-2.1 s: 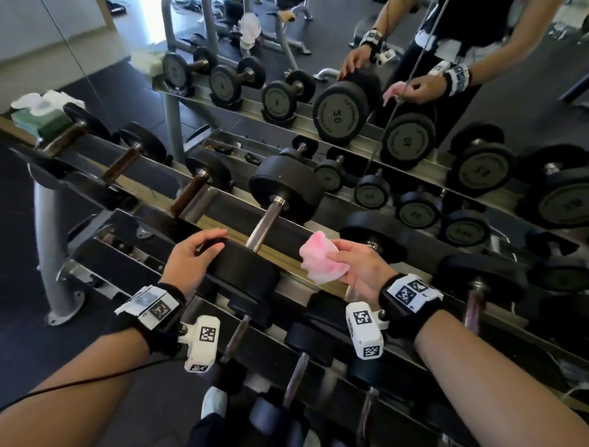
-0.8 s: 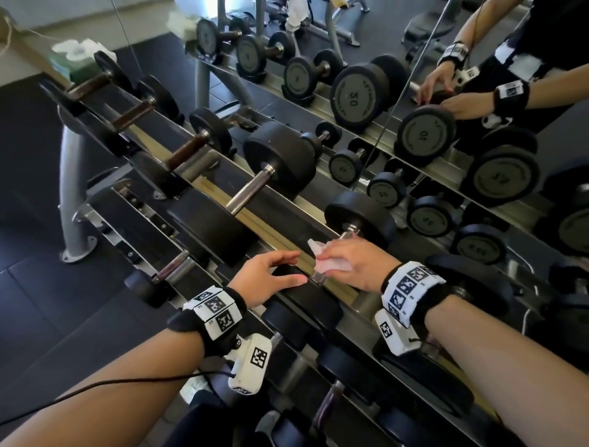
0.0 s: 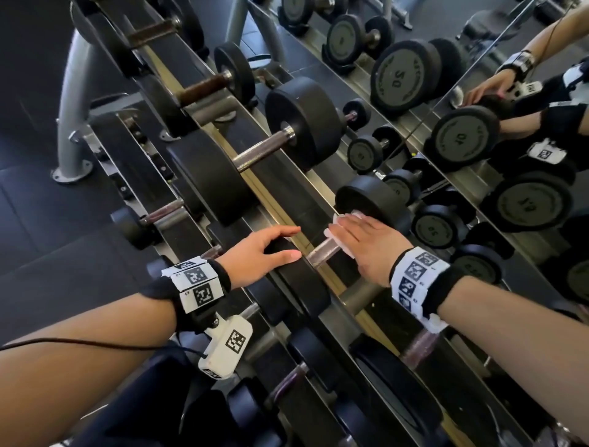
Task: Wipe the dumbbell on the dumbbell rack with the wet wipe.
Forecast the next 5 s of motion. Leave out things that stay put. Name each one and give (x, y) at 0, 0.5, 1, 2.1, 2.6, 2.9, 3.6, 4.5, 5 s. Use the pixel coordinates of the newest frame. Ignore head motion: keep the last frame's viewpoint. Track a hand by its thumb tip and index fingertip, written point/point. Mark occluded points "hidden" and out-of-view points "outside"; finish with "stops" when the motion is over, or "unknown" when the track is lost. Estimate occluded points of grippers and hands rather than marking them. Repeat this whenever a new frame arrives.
pink-stained wet wipe: (338, 235) (333, 230) (327, 242) (341, 255) (346, 258) (346, 251) (348, 257) (335, 263) (337, 248)
left hand: (299, 255)/(301, 230) (298, 255)/(304, 232) (298, 255)/(303, 234) (299, 257)/(308, 238) (298, 256)/(307, 238) (298, 255)/(308, 238) (297, 256)/(307, 240) stops
right hand: (359, 260)/(329, 223) (350, 274)/(323, 226) (349, 283)/(313, 235) (344, 239)/(334, 240) (344, 253)/(340, 247) (341, 248)/(335, 239) (349, 258)/(352, 245) (332, 268)/(339, 241) (333, 276)/(335, 238)

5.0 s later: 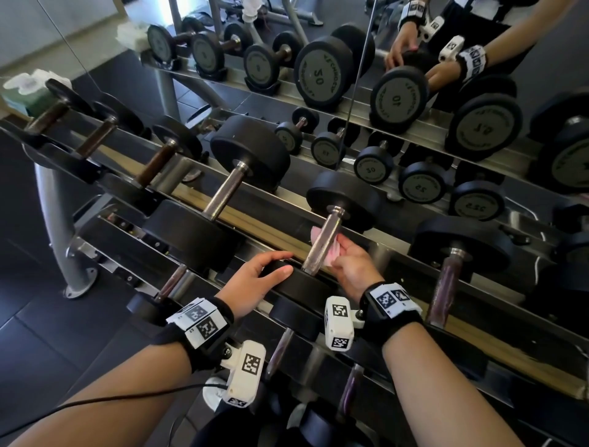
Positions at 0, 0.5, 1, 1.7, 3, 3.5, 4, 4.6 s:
pink-stained wet wipe: (327, 246) (337, 249) (332, 267) (303, 226) hidden hidden (308, 259) (307, 229)
left hand: (290, 270)/(295, 254) (289, 271)/(295, 254) (289, 270)/(294, 255) (286, 278)/(278, 250) (285, 276)/(279, 250) stops
right hand: (334, 272)/(320, 238) (343, 267)/(333, 239) (338, 279)/(319, 255) (321, 235)/(305, 235) (314, 268)/(294, 262) (330, 268)/(288, 257) (326, 270)/(284, 252) (322, 254)/(301, 236)

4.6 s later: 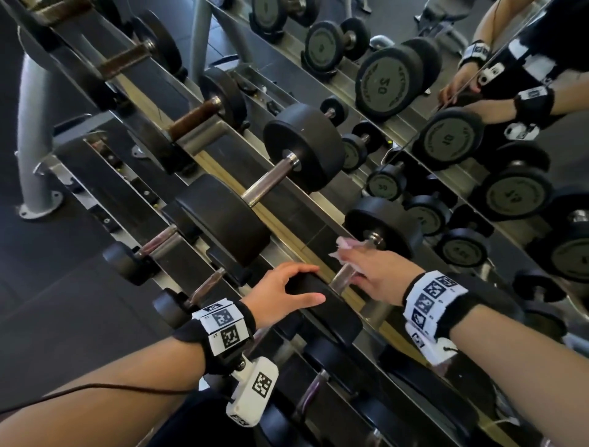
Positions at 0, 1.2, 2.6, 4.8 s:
pink-stained wet wipe: (344, 249) (514, 358) (450, 358) (475, 358)
left hand: (322, 298)/(321, 269) (472, 412)/(441, 355) (452, 401)/(433, 358) (460, 411)/(440, 366)
right hand: (353, 280)/(335, 254) (516, 355)/(509, 347) (477, 386)/(434, 358) (460, 379)/(457, 345)

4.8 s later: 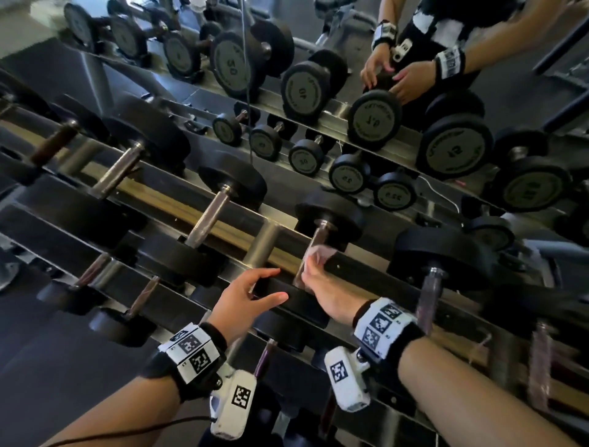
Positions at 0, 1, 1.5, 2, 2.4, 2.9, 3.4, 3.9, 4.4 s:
pink-stained wet wipe: (318, 257) (320, 260) (308, 263) (312, 242) (275, 245) (265, 239) (290, 255) (296, 258) (296, 262)
left hand: (284, 297)/(281, 271) (279, 304)/(281, 273) (285, 295)/(288, 252) (297, 244)/(291, 249) (279, 214)/(295, 246) (262, 232)/(270, 227) (292, 240)/(297, 248) (302, 257)/(311, 252) (301, 260)/(310, 251)
right hand: (301, 277)/(308, 254) (301, 267)/(312, 248) (299, 286)/(296, 266) (322, 237)/(326, 231) (310, 269)/(286, 258) (317, 284)/(301, 264) (310, 289)/(300, 288) (299, 300)/(302, 288) (299, 303)/(304, 289)

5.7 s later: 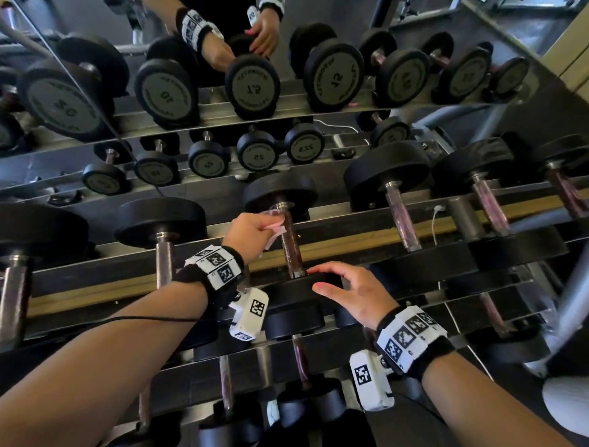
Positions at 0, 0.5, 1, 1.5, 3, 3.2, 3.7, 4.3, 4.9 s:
pink-stained wet wipe: (274, 230) (276, 271) (304, 218) (304, 249) (386, 200) (391, 203) (385, 221) (406, 235) (409, 185)
left hand: (276, 230)/(283, 220) (275, 278)/(291, 275) (287, 222)/(312, 221) (286, 239)/(316, 232) (384, 202)/(386, 188) (392, 213)/(399, 204) (387, 213)/(394, 207) (416, 239)/(418, 247) (396, 181)/(409, 182)
right hand: (314, 287)/(308, 272) (313, 288)/(309, 273) (325, 289)/(329, 274) (324, 289)/(331, 274) (464, 257)/(445, 245) (466, 255)/(446, 245) (464, 256)/(448, 243) (464, 255)/(449, 243) (456, 256)/(450, 237)

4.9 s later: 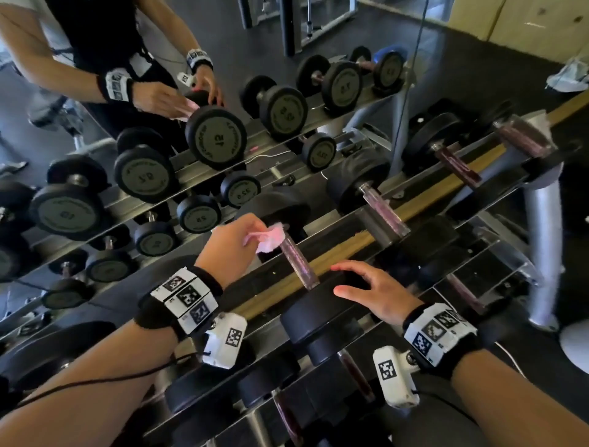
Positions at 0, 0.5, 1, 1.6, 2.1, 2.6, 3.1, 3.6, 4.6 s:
pink-stained wet wipe: (268, 239) (293, 249) (288, 244) (302, 258) (294, 263) (295, 259) (293, 260) (300, 249) (304, 256)
left hand: (255, 239)/(266, 237) (292, 267)/(304, 251) (259, 257)/(301, 234) (269, 272)/(314, 254) (283, 258)/(308, 253) (291, 259)/(313, 257) (279, 254)/(315, 244) (296, 245)/(305, 239) (302, 260)/(318, 260)
right hand: (335, 291)/(330, 270) (334, 290)/(329, 269) (334, 289)/(329, 268) (335, 290)/(330, 268) (334, 289)/(330, 269) (338, 289)/(344, 265) stops

